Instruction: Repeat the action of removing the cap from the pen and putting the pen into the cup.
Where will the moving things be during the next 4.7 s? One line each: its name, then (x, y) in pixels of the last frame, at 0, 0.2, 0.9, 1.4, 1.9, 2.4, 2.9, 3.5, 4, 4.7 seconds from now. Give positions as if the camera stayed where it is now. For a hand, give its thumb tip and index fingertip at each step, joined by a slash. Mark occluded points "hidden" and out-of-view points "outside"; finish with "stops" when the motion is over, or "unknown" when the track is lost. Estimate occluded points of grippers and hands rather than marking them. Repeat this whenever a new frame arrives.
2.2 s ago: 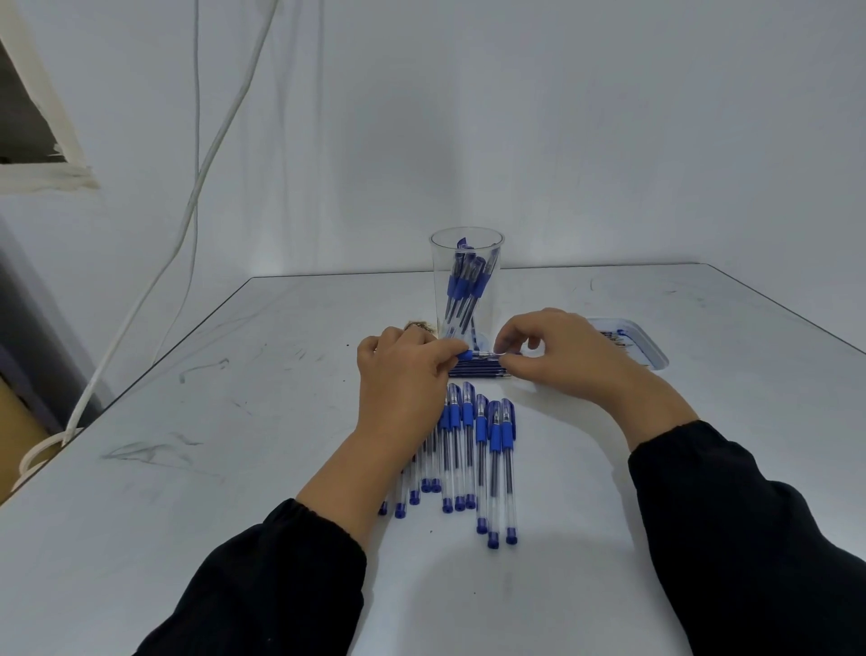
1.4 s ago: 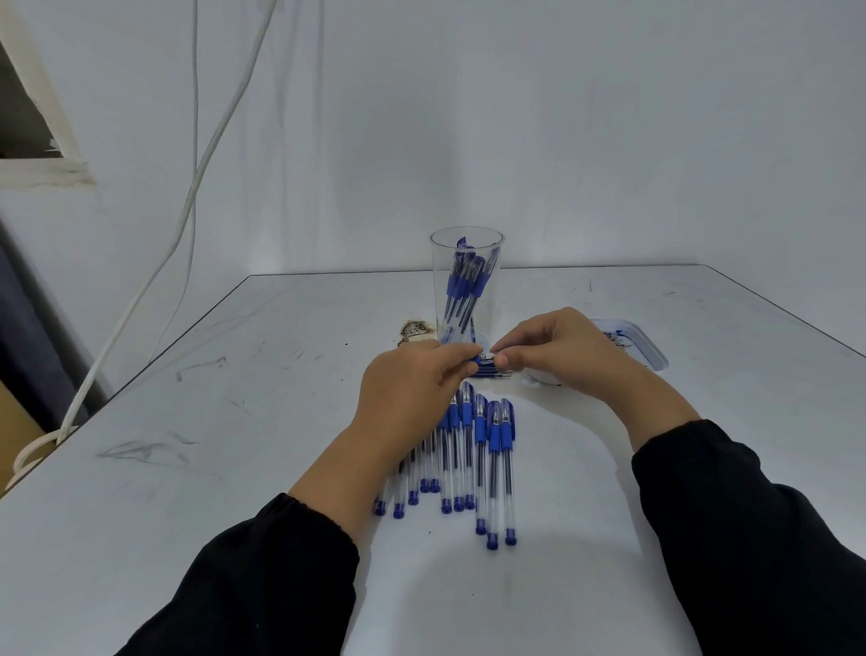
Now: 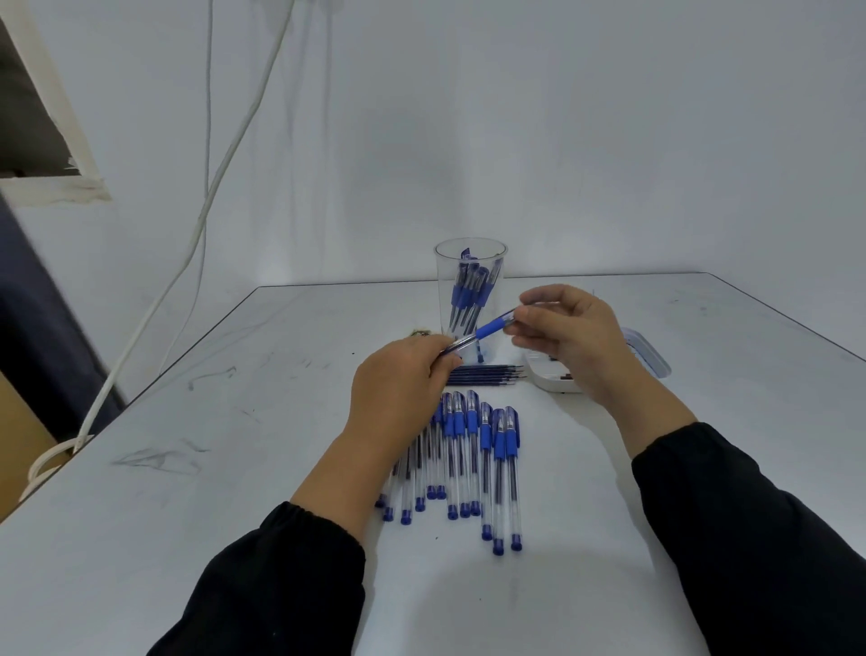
blue gel pen: (467, 339) (508, 286) (473, 278) (482, 295) hidden hidden hidden hidden hidden hidden
blue gel pen: (513, 477) (513, 477) (513, 477) (513, 477) (513, 477) (520, 473) (535, 440) (462, 382) (445, 395) (434, 389)
clear pen cap with blue clip: (511, 317) (565, 262) (487, 234) hidden hidden hidden hidden hidden hidden hidden
clear pen cap with blue clip: (511, 419) (511, 419) (511, 419) (511, 419) (511, 419) (531, 415) (536, 391) (506, 381) (498, 389) (512, 382)
left hand: (454, 347)/(452, 333) (438, 334)/(432, 320) (484, 298)/(439, 259) (475, 312)/(429, 285) (512, 425)/(505, 402) (507, 411)/(500, 394) (506, 384)/(498, 401) (470, 367)/(471, 365) (492, 383)/(493, 385) (483, 370)/(480, 369)
right hand: (517, 314)/(520, 303) (564, 262)/(571, 247) (484, 232)/(476, 222) (508, 228)/(495, 236) (501, 405)/(507, 407) (522, 403)/(522, 407) (533, 384)/(531, 384) (515, 377)/(506, 374) (503, 391)/(497, 387) (519, 382)/(516, 378)

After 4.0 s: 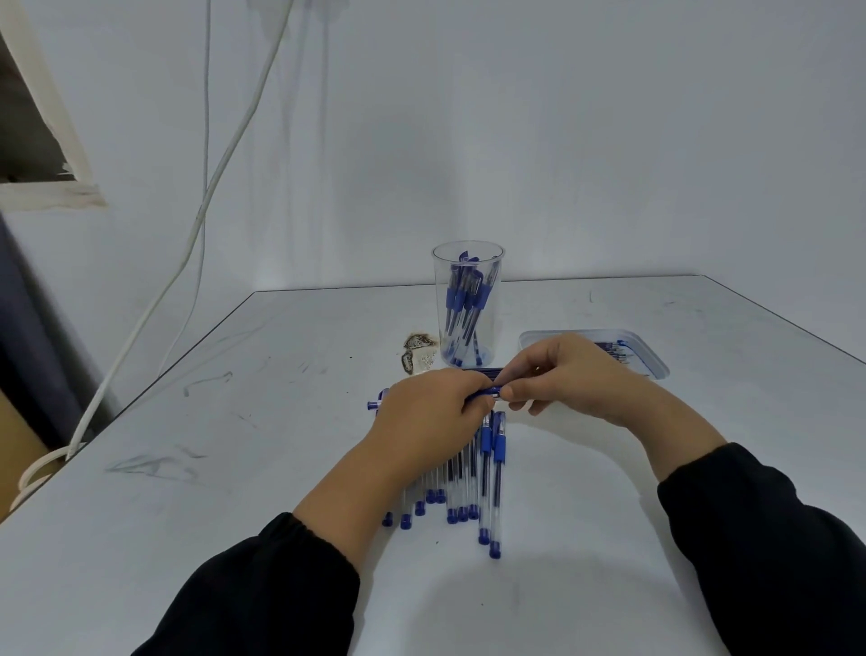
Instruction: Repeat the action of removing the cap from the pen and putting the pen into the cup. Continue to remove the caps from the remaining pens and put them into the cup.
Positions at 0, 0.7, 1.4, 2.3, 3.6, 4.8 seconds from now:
clear pen cap with blue clip: (498, 391) (511, 384) (527, 408) stops
small silver pen tip: hidden hidden hidden (499, 378) (520, 374) hidden
left hand: (491, 386)/(492, 388) (482, 372)/(479, 372) (463, 378)/(476, 365) (478, 369)/(482, 366) (474, 369)/(476, 362) (462, 373)/(473, 360)
right hand: (503, 393)/(497, 389) (518, 384)/(516, 380) (536, 412)/(528, 405) (498, 355)/(497, 384) (519, 369)/(510, 362) (493, 375)/(484, 364)

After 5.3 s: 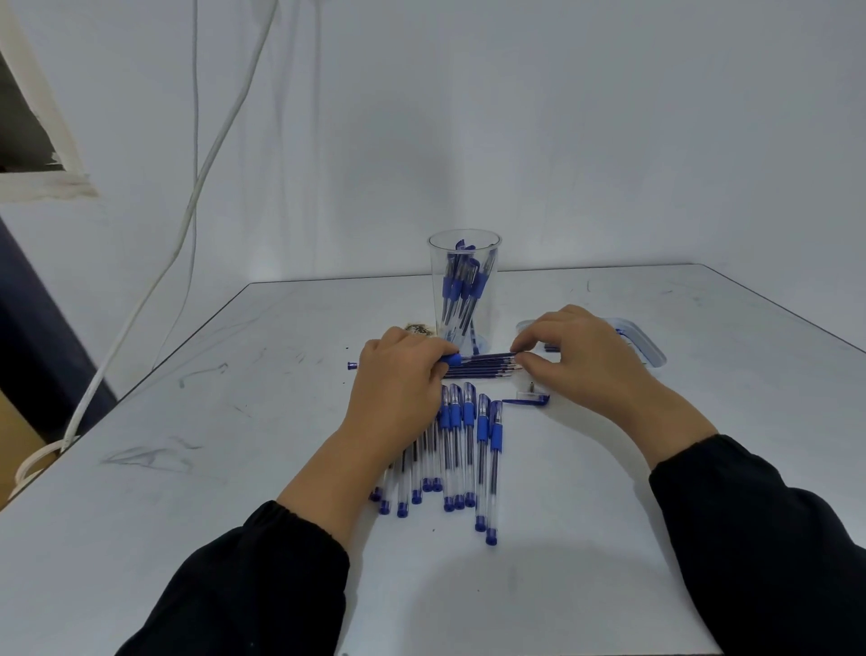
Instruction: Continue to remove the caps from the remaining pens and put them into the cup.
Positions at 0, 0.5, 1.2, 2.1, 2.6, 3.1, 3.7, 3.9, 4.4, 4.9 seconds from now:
blue gel pen: (413, 363) (366, 342) (375, 344) (377, 347) (406, 352) (413, 357) (406, 345) (402, 343) (401, 344) (408, 348)
thin blue ink refill: (484, 356) (520, 345) (469, 357) (474, 359) (474, 359) hidden hidden hidden hidden hidden
thin blue ink refill: hidden hidden (602, 364) (602, 364) (602, 364) (588, 364) (539, 320) (532, 323) (532, 324) (519, 329)
left hand: (440, 356)/(453, 343) (390, 333)/(403, 319) (402, 335)/(415, 321) (405, 339)/(418, 323) (439, 347)/(452, 329) (439, 353)/(455, 331) (425, 346)/(439, 326) (419, 345)/(435, 326) (419, 345)/(436, 325) (427, 346)/(442, 325)
right hand: (519, 351)/(511, 351) (552, 338)/(542, 340) (502, 340)/(493, 340) (509, 334)/(499, 337) (568, 339)/(559, 342) (581, 360)/(576, 361) (522, 323)/(512, 325) (516, 328)/(506, 329) (515, 323)/(505, 324) (504, 326)/(493, 328)

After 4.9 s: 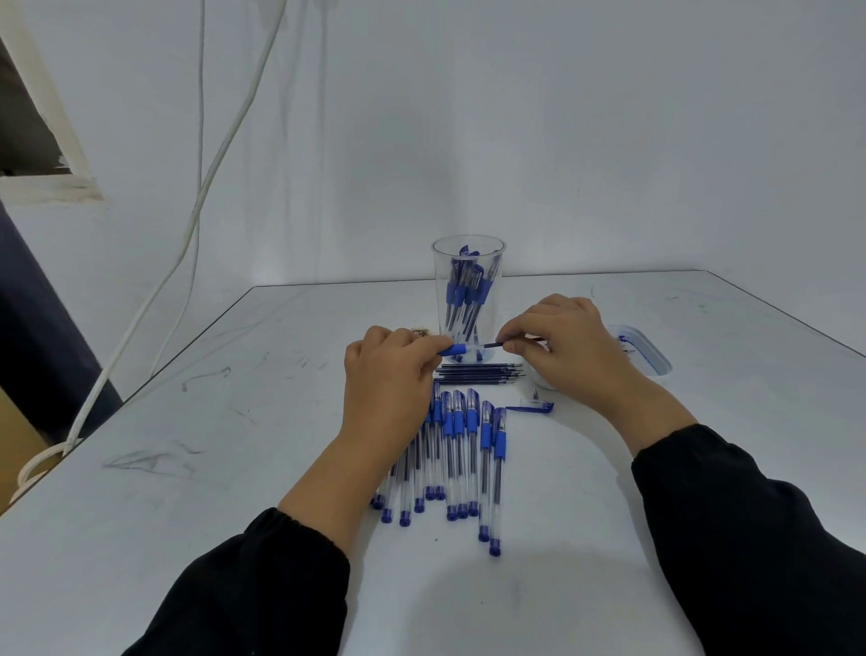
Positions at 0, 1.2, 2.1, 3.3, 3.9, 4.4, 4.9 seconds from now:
thin blue ink refill: (526, 339) (481, 346) hidden hidden hidden hidden hidden
small silver pen tip: (534, 395) (534, 395) (531, 394) (492, 345) stops
right hand: (508, 333)/(497, 334) (515, 334)/(510, 345) (530, 394)/(523, 393) (493, 351)/(491, 339) (489, 342)/(482, 344) (483, 351)/(486, 340) (486, 320)/(485, 364)

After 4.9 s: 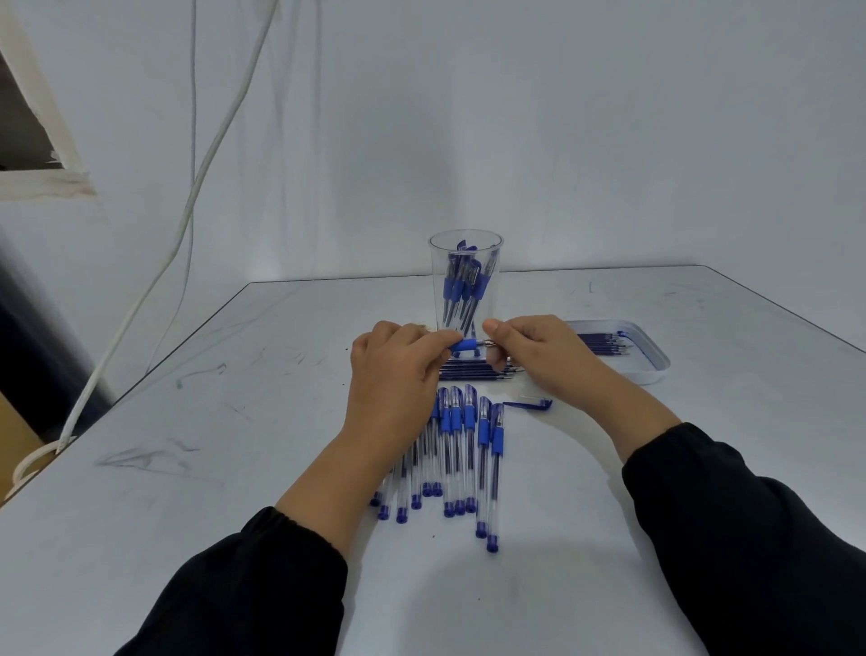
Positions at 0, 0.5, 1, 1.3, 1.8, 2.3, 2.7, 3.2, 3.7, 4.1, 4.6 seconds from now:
blue gel pen: (425, 350) (426, 351) (427, 349) (427, 350) (420, 349) (419, 350) (420, 353) (436, 354) (442, 354) (443, 353) (495, 280)
clear pen cap with blue clip: (532, 404) (532, 404) (532, 404) (532, 404) (532, 404) (528, 378) (500, 349) (497, 347) (495, 348) (495, 348) (555, 261)
left hand: (437, 352)/(452, 330) (439, 354)/(454, 332) (440, 353)/(453, 330) (439, 353)/(454, 331) (429, 353)/(446, 330) (430, 353)/(447, 330) (432, 350)/(447, 328) (441, 352)/(454, 332) (453, 349)/(455, 341) (452, 349)/(459, 340) (444, 323)/(424, 291)
right hand: (484, 315)/(482, 360) (480, 333)/(481, 361) (477, 340)/(479, 349) (481, 332)/(483, 356) (520, 386)/(521, 382) (519, 376)/(524, 375) (502, 353)/(503, 347) (473, 352)/(470, 341) (462, 349)/(464, 350) (463, 348)/(465, 349) (537, 266)/(549, 249)

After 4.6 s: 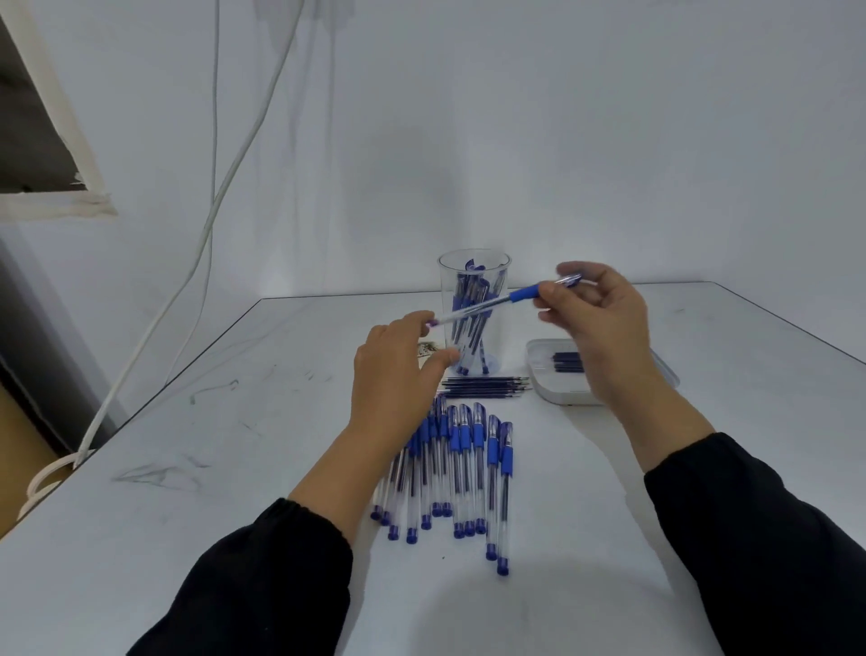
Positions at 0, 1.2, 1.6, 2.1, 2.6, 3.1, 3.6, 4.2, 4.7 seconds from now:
blue gel pen: (503, 300) (478, 308) (479, 313) hidden hidden hidden hidden hidden hidden
blue gel pen: (505, 496) (505, 496) (505, 496) (505, 496) (508, 496) (481, 448) (452, 403) (446, 407) (404, 402)
clear pen cap with blue clip: (563, 283) (483, 262) hidden hidden hidden hidden hidden hidden hidden
clear pen cap with blue clip: (506, 434) (506, 434) (506, 434) (506, 434) (518, 438) (514, 405) (508, 396) (516, 401) (534, 411)
left hand: (453, 342)/(433, 310) (483, 303)/(436, 258) (480, 312)/(428, 273) (522, 442)/(502, 441) (532, 456)/(504, 455) (506, 414)/(495, 426) (498, 393)/(495, 391) (513, 401)/(495, 403) (453, 372)/(462, 347)
right hand: (544, 286)/(557, 270) (492, 243)/(490, 262) (533, 242)/(520, 238) (536, 354)/(524, 355) (536, 365)/(522, 365) (520, 400)/(509, 392) (507, 407)/(505, 394) (512, 406)/(510, 394) (535, 410)/(532, 405)

